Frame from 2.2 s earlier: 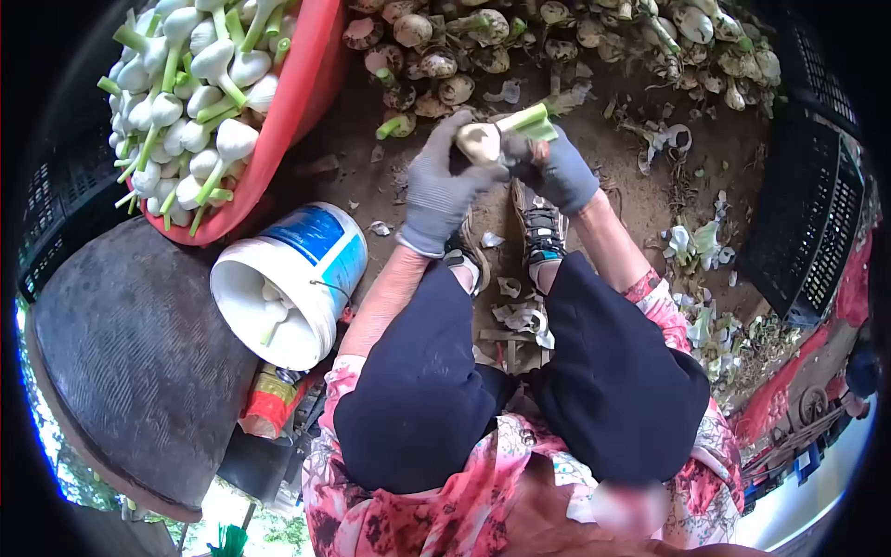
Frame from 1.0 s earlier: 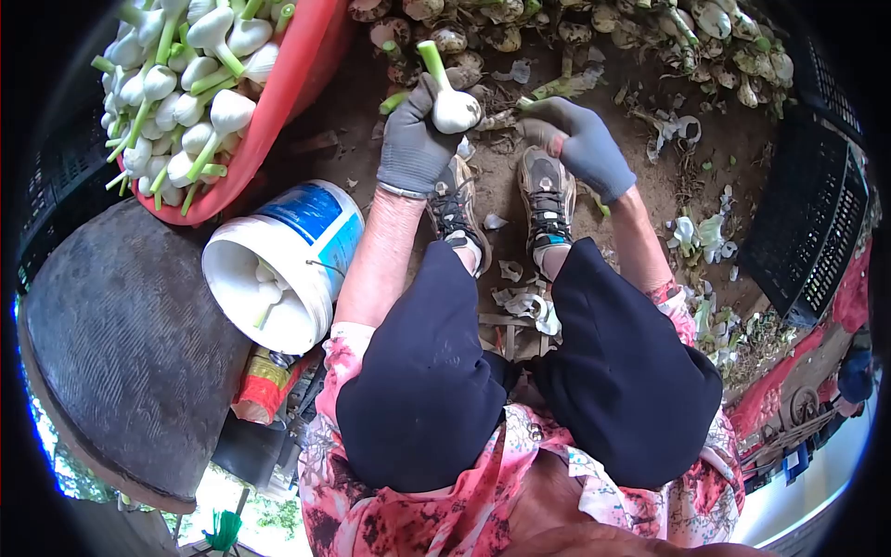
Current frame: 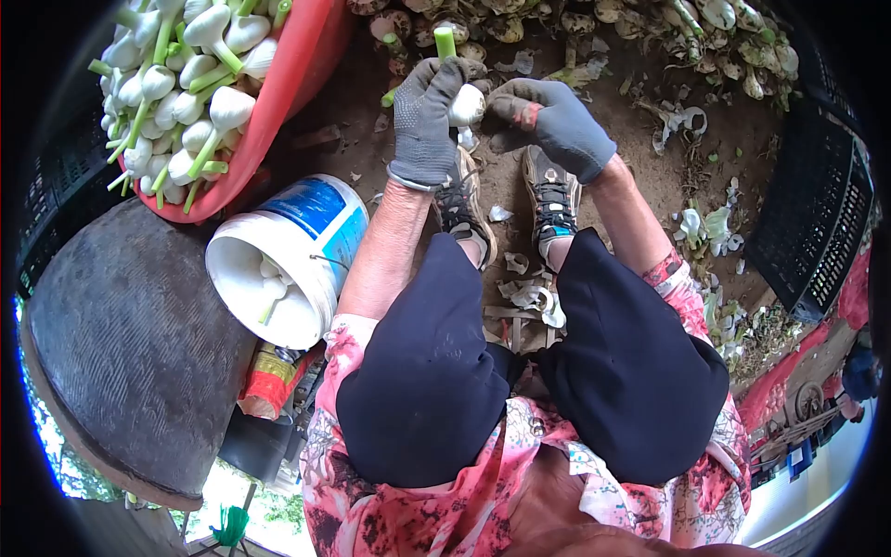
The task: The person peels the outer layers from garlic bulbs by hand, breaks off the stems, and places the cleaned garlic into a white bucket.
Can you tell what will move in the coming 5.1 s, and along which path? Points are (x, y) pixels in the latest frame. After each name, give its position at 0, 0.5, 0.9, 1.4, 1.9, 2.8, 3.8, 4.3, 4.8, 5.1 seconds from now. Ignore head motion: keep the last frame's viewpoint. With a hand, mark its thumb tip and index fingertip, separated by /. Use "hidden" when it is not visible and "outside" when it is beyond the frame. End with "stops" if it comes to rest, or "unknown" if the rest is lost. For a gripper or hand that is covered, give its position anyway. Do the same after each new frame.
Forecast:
garlic bulb with green stem: (465, 103) (463, 112) (450, 113) (435, 111) (471, 110) hidden hidden hidden hidden hidden
garlic bulb with green stem: (578, 22) (578, 22) (578, 22) (578, 22) (567, 32) (540, 56) (491, 114) (483, 102) (478, 110) (458, 105)
left hand: (447, 64)/(469, 72) (451, 75)/(471, 84) (431, 78)/(455, 76) (395, 82)/(429, 77) (454, 73)/(478, 83) (547, 95)/(531, 32) (461, 86)/(500, 104) (479, 100)/(481, 80) (441, 90)/(480, 99) (471, 102)/(465, 86)
right hand: (500, 95)/(493, 112) (506, 98)/(491, 120) (485, 112)/(471, 120) (527, 136)/(519, 124) (553, 81)/(563, 43) (573, 79)/(567, 63) (519, 109)/(513, 115) (525, 106)/(515, 105) (505, 112)/(498, 98) (503, 111)/(492, 106)

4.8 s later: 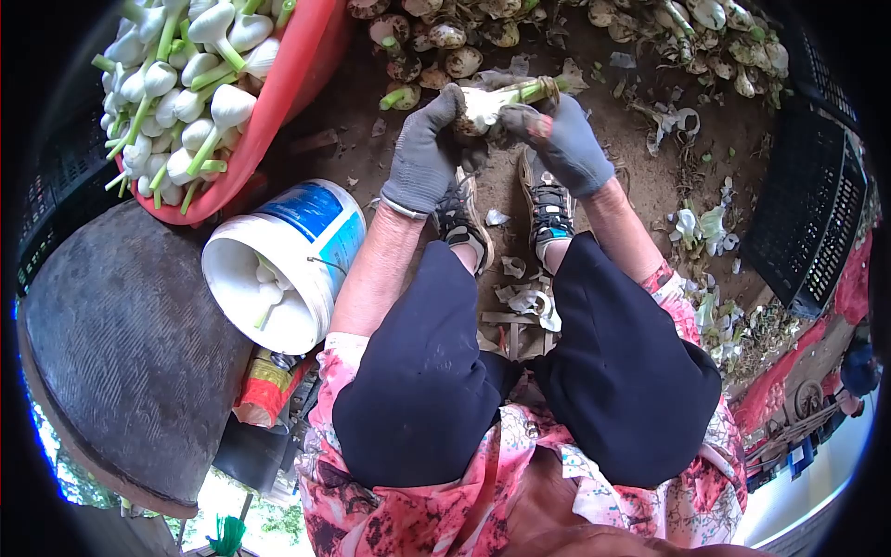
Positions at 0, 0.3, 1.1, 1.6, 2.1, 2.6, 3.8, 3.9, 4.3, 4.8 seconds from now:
garlic bulb with green stem: (476, 110) (457, 105) (477, 116) (462, 118) (444, 122) (455, 109) (455, 117) (455, 115) (446, 113) (448, 115)
left hand: (441, 89)/(478, 99) (470, 101)/(464, 87) (461, 105)/(468, 93) (429, 94)/(453, 74) (421, 77)/(448, 92) (475, 79)/(452, 85) (439, 76)/(453, 80) (436, 78)/(449, 84) (421, 69)/(438, 83) (431, 73)/(443, 89)
right hand: (503, 111)/(496, 98) (502, 111)/(490, 107) (533, 110)/(510, 93) (494, 116)/(488, 92) (473, 116)/(464, 107) (488, 129)/(480, 109) (475, 116)/(478, 97) (483, 115)/(478, 102) (473, 120)/(465, 102) (496, 118)/(482, 110)

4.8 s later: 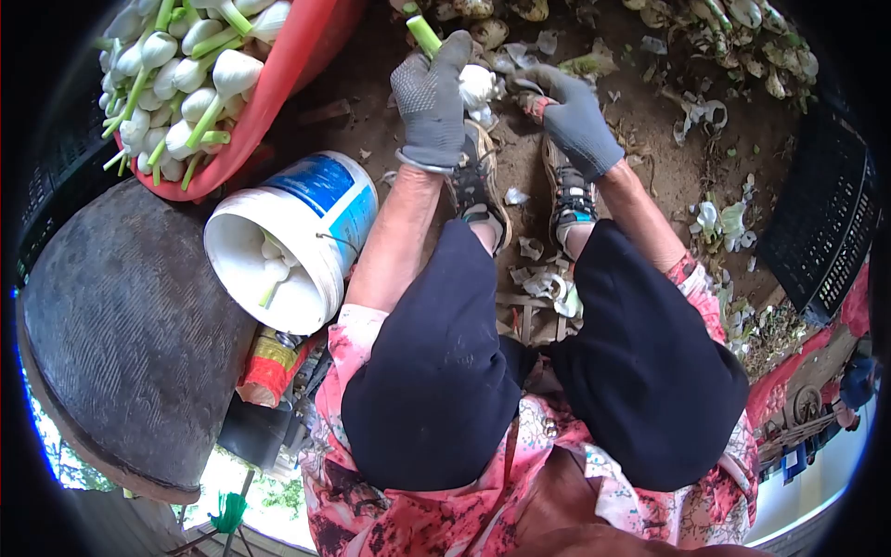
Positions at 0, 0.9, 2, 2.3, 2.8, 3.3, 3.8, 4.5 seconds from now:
garlic bulb with green stem: (473, 86) (480, 77) outside hidden hidden hidden hidden hidden
garlic bulb with green stem: hidden hidden (539, 27) (534, 26) (532, 55) (511, 70) (495, 83) (476, 88)
left hand: (461, 39)/(472, 58) (455, 70)/(469, 55) unknown
right hand: (527, 92)/(511, 83) (572, 68)/(559, 56) (539, 10)/(548, 19) (557, 19)/(551, 26) (548, 29)/(540, 31) (543, 50)/(532, 66) (522, 91)/(512, 72) (543, 97)/(515, 97)

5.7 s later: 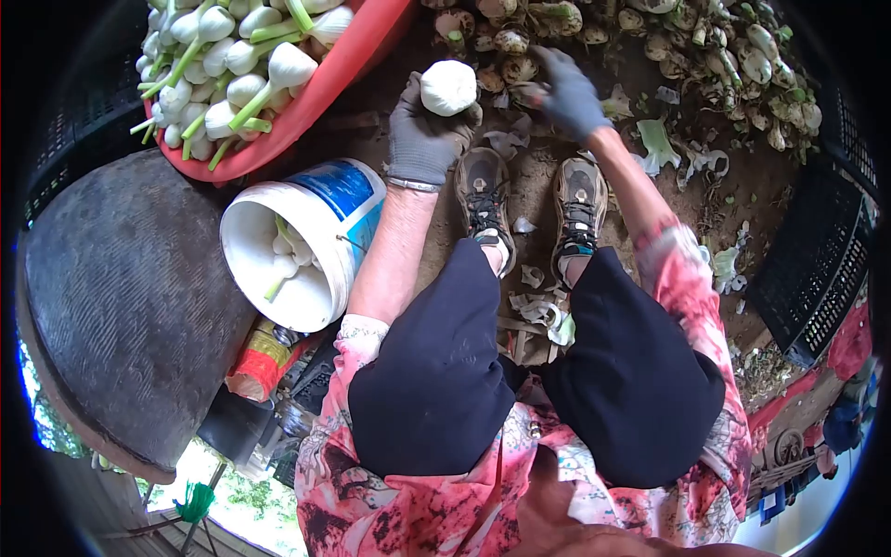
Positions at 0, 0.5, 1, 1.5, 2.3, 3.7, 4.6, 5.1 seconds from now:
garlic bulb with green stem: (448, 88) (485, 112) hidden hidden hidden hidden hidden hidden
garlic bulb with green stem: hidden hidden (545, 112) (575, 178) (556, 160) (530, 157) (530, 150) (519, 143)
left hand: (406, 79)/(440, 68) (428, 81)/(463, 79) (319, 120)/(320, 88) (595, 212)/(578, 128) (574, 189)/(545, 131) (513, 116)/(534, 116) (509, 108)/(533, 108) (478, 99)/(524, 107)
right hand: (533, 83)/(537, 49) (503, 75)/(528, 53) (555, 93)/(550, 86) (607, 141)/(595, 120) (621, 146)/(595, 148) (563, 159)/(567, 121) (588, 177)/(600, 127) (622, 148)/(626, 129)

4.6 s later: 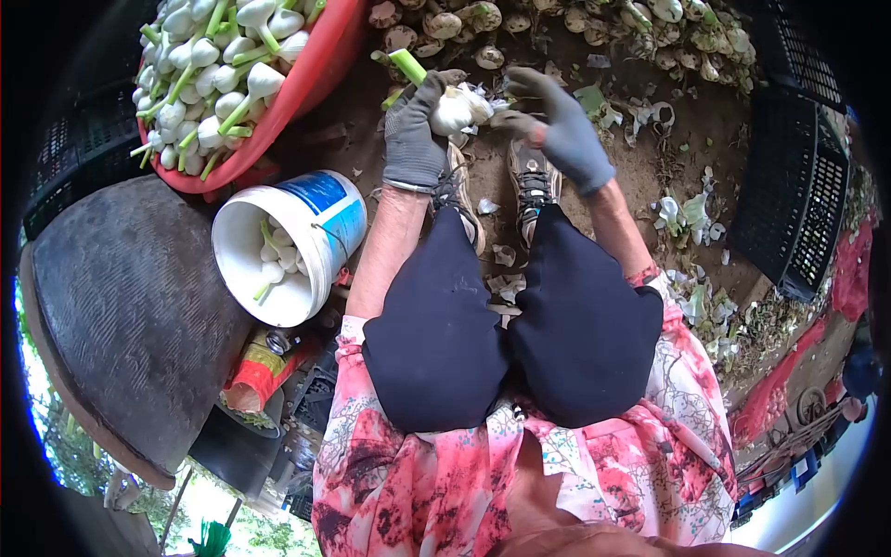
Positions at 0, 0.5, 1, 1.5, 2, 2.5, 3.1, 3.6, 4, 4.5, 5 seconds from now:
garlic bulb with green stem: (452, 110) (446, 110) (93, 208) hidden hidden hidden hidden hidden hidden hidden hidden
garlic bulb with green stem: hidden hidden hidden (485, 94) (475, 101) (469, 113) (476, 117) (470, 128) (441, 121) (419, 86) (165, 166)
left hand: (427, 78)/(450, 77) (406, 80)/(446, 80) (109, 204)/(110, 179) (493, 122)/(469, 51) (502, 122)/(479, 76) (471, 109)/(476, 91) (490, 133)/(453, 90) (447, 122)/(462, 100) (420, 94)/(442, 95) (381, 89)/(400, 82) (206, 166)/(195, 141)
right hand: (506, 120)/(510, 80) (555, 110)/(557, 94) (595, 48)/(604, 35) (533, 79)/(514, 58) (488, 78)/(484, 66) (498, 91)/(492, 102) (505, 116)/(488, 113) (554, 125)/(516, 113) (572, 136)/(544, 114) (621, 175)/(626, 149) (609, 54)/(627, 48)

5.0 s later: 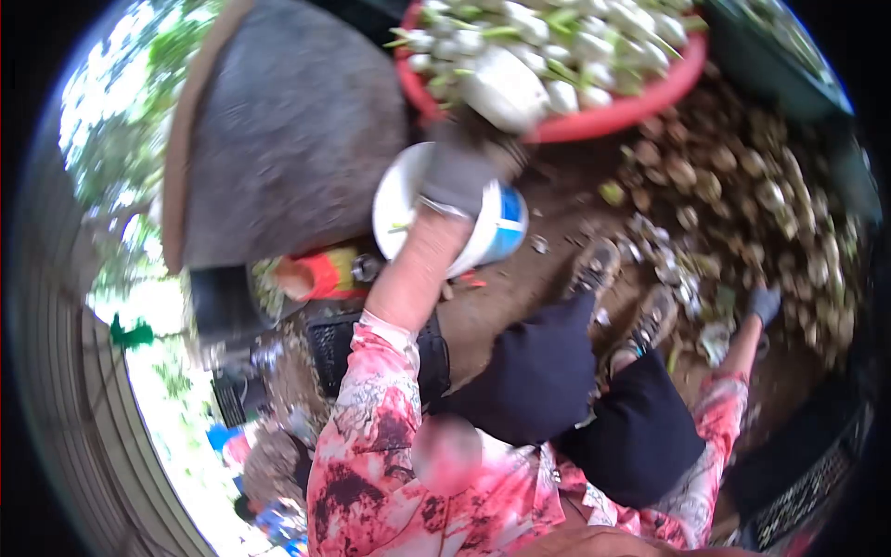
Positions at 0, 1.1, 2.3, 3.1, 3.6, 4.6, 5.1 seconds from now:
garlic bulb with green stem: hidden (680, 243) (660, 254) (640, 200) (634, 218) hidden hidden
garlic bulb with green stem: hidden hidden hidden hidden hidden (666, 229) (663, 256)
left hand: (541, 131)/(533, 101) (681, 258)/(685, 248) (669, 268)/(675, 242) (622, 172)/(640, 181) (620, 190)/(635, 199) (668, 240)/(675, 211) (657, 229)/(679, 249)
right hand: (759, 277)/(773, 280) (703, 254)/(695, 246) (674, 289)/(667, 276) (690, 307)/(719, 285) (706, 282)/(714, 269) (702, 242)/(699, 228) (685, 257)/(680, 254)

